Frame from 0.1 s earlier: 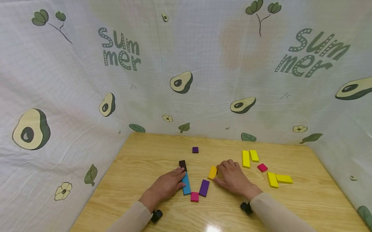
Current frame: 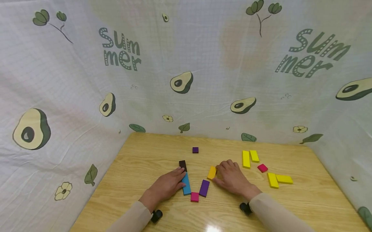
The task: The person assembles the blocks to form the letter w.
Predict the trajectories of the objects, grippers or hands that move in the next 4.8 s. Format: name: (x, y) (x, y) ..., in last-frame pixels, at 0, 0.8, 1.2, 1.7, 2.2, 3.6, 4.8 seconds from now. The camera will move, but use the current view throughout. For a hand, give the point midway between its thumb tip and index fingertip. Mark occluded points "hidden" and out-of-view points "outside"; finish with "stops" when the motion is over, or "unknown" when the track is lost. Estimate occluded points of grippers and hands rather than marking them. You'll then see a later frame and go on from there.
right hand: (217, 176) (213, 177) (213, 177) (210, 177) (211, 178) (230, 173) (227, 160)

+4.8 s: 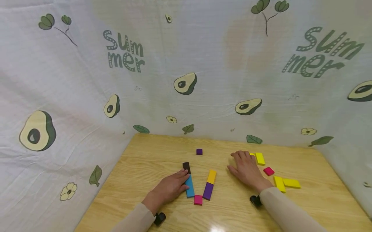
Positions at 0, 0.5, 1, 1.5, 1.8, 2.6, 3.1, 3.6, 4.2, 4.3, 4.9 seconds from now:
small purple square block: (199, 151) (199, 151) (199, 151) (198, 151) (198, 151) (216, 161) (222, 167) stops
right hand: (232, 162) (217, 155) (206, 152) (201, 152) (202, 153) (219, 163) (225, 169) (223, 171) stops

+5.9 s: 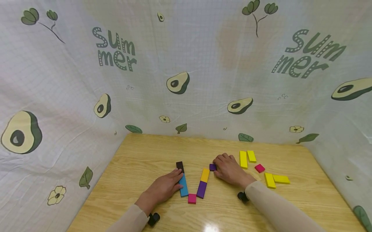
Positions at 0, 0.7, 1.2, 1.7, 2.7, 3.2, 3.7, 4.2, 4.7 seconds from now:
right hand: (215, 169) (219, 170) (226, 171) (227, 173) (235, 171) (242, 172) (254, 171) (271, 175) (275, 181)

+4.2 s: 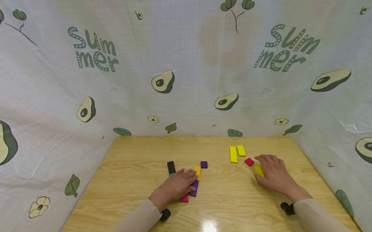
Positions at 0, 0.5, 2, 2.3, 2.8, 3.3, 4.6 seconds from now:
yellow rectangular block: (259, 171) (259, 171) (242, 176) (230, 175) (216, 175) (214, 174) (213, 173)
right hand: (258, 168) (263, 174) (244, 178) (232, 177) (218, 177) (214, 177) (214, 176)

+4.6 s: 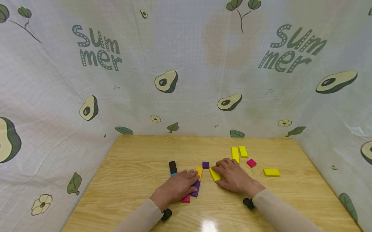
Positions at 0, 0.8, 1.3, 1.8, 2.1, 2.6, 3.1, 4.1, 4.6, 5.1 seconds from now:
yellow rectangular block: (272, 173) (272, 173) (272, 173) (272, 173) (272, 173) (272, 173) (272, 173) (272, 173) (270, 172) (260, 177)
right hand: (216, 177) (216, 176) (216, 177) (216, 176) (218, 176) (225, 176) (241, 174) (275, 173) (276, 176) (264, 181)

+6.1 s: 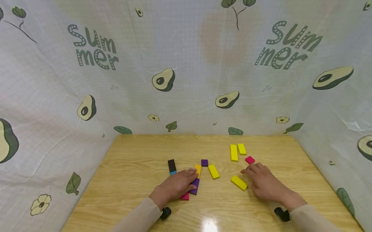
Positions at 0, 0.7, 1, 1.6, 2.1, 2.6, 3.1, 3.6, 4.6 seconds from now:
yellow rectangular block: (239, 182) (232, 184) (232, 185) (222, 187) stops
right hand: (250, 181) (235, 186) (234, 187) (224, 191) (221, 190) stops

